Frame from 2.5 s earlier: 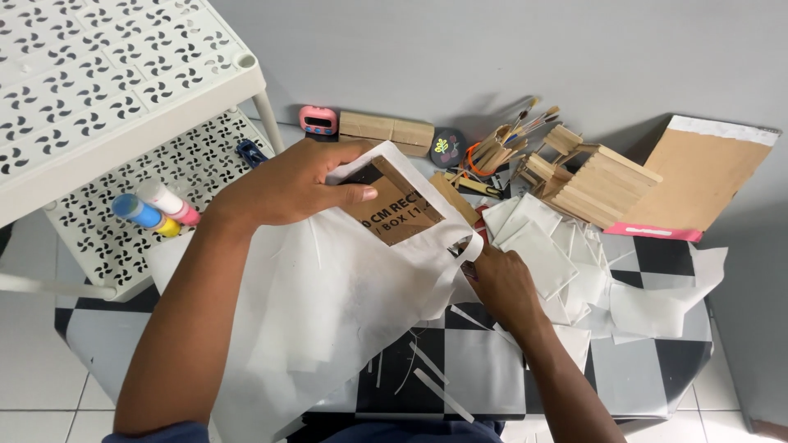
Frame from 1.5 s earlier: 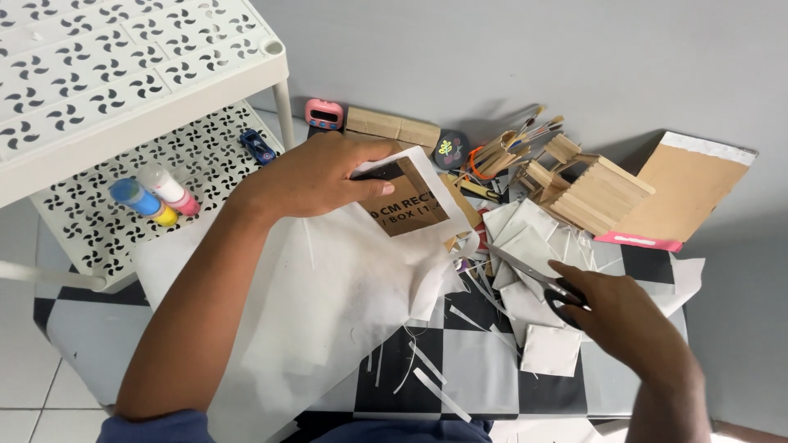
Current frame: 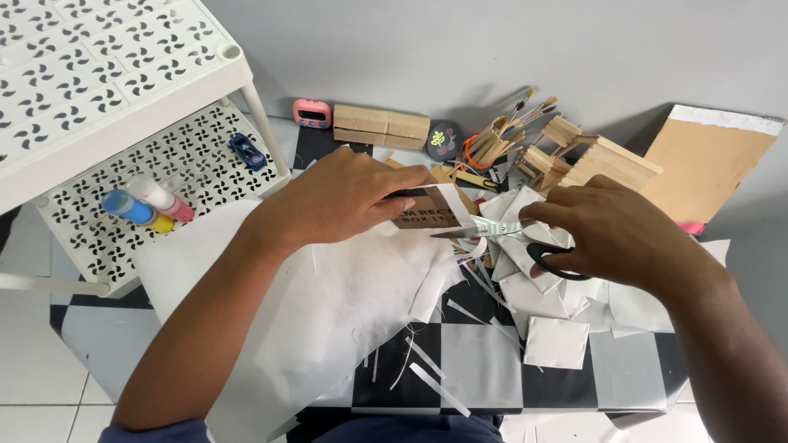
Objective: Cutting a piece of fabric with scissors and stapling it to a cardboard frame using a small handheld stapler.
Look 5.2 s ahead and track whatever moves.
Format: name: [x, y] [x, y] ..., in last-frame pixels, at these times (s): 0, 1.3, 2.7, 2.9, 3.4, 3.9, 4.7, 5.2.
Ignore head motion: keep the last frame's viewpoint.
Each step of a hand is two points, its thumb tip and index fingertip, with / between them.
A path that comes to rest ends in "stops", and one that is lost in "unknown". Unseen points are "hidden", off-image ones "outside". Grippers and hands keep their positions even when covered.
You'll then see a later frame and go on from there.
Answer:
black-handled scissors: [515, 236] [511, 254] [507, 259] [503, 260] [504, 260] [502, 260] [498, 259] [491, 259]
left hand: [403, 204]/[418, 185] [396, 206]/[413, 181] [403, 208]/[409, 189] [403, 208]/[418, 185] [402, 207]/[414, 185] [402, 206]/[403, 192] [401, 206]/[417, 183] [402, 207]/[414, 187]
right hand: [537, 272]/[526, 221] [537, 288]/[519, 246] [532, 285]/[517, 252] [529, 285]/[511, 255] [531, 278]/[512, 257] [534, 279]/[511, 256] [524, 285]/[506, 255] [514, 292]/[497, 254]

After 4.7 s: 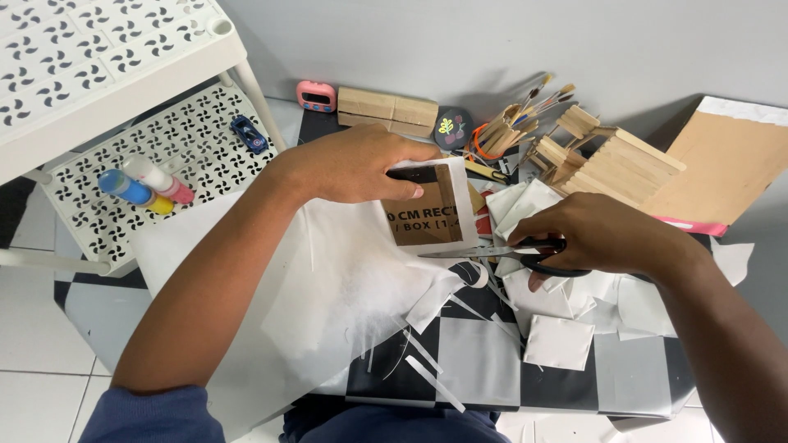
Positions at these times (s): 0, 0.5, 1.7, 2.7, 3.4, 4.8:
black-handled scissors: [508, 252] [502, 252] [492, 251] [482, 250] [474, 251] [536, 233]
printed cardboard piece with white fabric backing: [422, 206] [424, 207] [424, 209] [422, 210] [421, 210] [404, 165]
left hand: [409, 193]/[426, 170] [410, 195]/[423, 174] [411, 197]/[430, 172] [409, 198]/[432, 175] [411, 194]/[440, 164] [380, 155]/[395, 124]
right hand: [535, 279]/[517, 249] [524, 286]/[508, 246] [517, 280]/[500, 251] [510, 265]/[487, 243] [501, 282]/[478, 237] [558, 273]/[540, 220]

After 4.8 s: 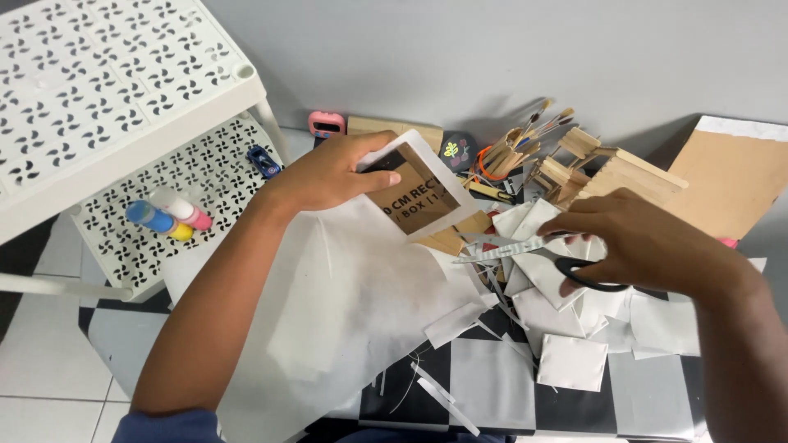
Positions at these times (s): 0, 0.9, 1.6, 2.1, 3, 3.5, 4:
black-handled scissors: [542, 251] [490, 266] [467, 269] [469, 274] [467, 277] stops
printed cardboard piece with white fabric backing: [411, 190] [420, 184] [427, 184] [428, 185] stops
large white fabric sheet: [330, 308] [346, 301] [347, 307] stops
left hand: [389, 181]/[402, 152] [402, 175]/[413, 153] [403, 178]/[417, 152] [403, 176]/[419, 152] [402, 175]/[420, 150] [404, 177]/[419, 151] [409, 179]/[424, 154]
right hand: [566, 291]/[546, 239] [477, 304]/[491, 257] [465, 313]/[466, 258] [464, 316]/[462, 263] [466, 316]/[461, 267] stops

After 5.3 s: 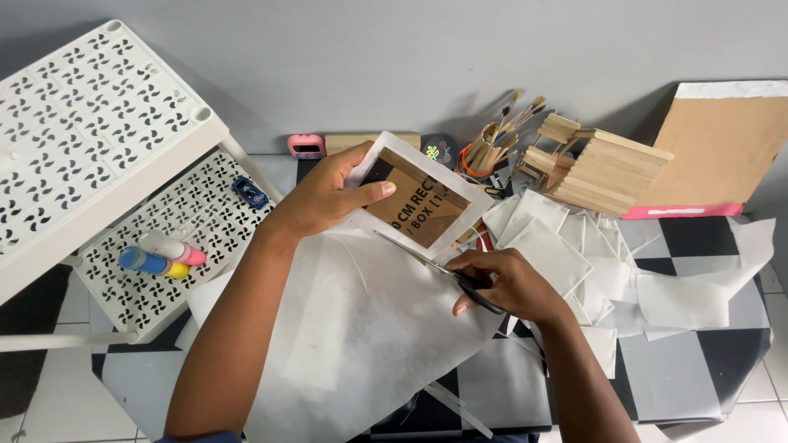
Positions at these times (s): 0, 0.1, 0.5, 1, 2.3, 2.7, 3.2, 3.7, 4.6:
printed cardboard piece with white fabric backing: [415, 197] [414, 197] [417, 200] [423, 203] [431, 210] [434, 212] [437, 215] stops
left hand: [395, 192]/[405, 173] [393, 190]/[403, 172] [400, 194]/[409, 176] [402, 196]/[413, 176] [414, 204]/[424, 186] [417, 206]/[427, 188] [415, 209]/[429, 177] stops
right hand: [454, 309]/[448, 265] [454, 308]/[446, 266] [451, 308]/[444, 264] [447, 309]/[440, 266] [442, 307]/[454, 287] [440, 305]/[459, 289] [437, 304]/[458, 289] [435, 309]/[446, 254] [435, 306]/[449, 270]

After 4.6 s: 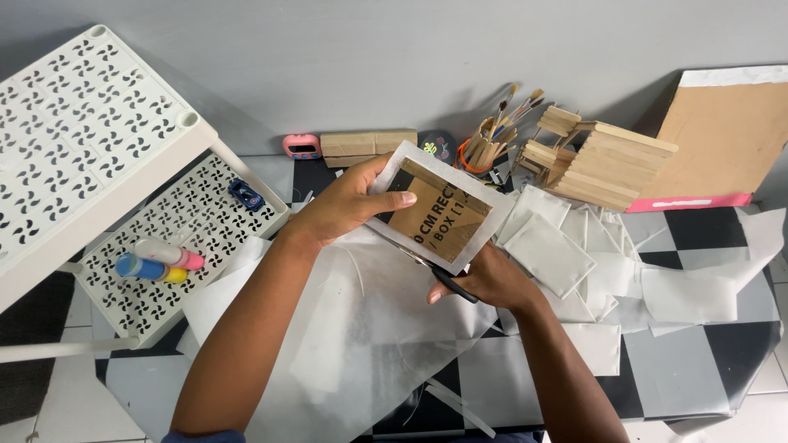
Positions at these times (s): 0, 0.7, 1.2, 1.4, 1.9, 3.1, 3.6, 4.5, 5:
right hand: [433, 300]/[446, 264] [436, 303]/[446, 236] [435, 301]/[441, 260] [438, 298]/[443, 249] [438, 297]/[441, 240] [433, 301]/[445, 264] [431, 301]/[441, 271] [431, 304]/[444, 271] [436, 302]/[442, 247]

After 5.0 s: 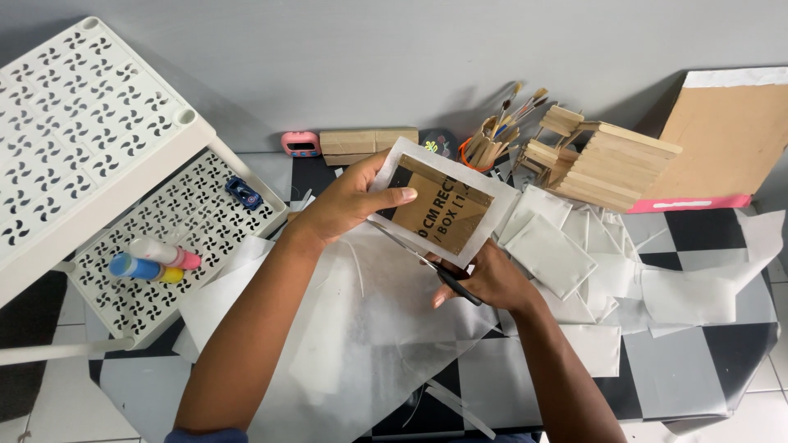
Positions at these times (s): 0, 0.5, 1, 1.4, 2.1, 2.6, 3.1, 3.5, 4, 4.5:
black-handled scissors: [433, 267] [436, 270] [450, 255] [429, 307] [410, 353] [410, 347] stops
printed cardboard piece with white fabric backing: [437, 204] [428, 190] [386, 159] [350, 227] [366, 319] [403, 314] [398, 283] [403, 287] stops
large white fabric sheet: [342, 320] [298, 317] stops
left hand: [411, 197]/[422, 166] [400, 183]/[408, 152] [360, 161]/[359, 133] [326, 235]/[329, 205] [347, 319]/[355, 300] [341, 295]/[368, 280] [385, 292]/[375, 264] [390, 292]/[386, 264] [397, 292]/[389, 273] [397, 293]/[388, 274]
right hand: [436, 301]/[442, 245] [437, 306]/[445, 280] [448, 284]/[449, 247] [428, 335]/[434, 300] [444, 299]/[422, 302] [427, 320]/[434, 312] [431, 303]/[439, 300] stops

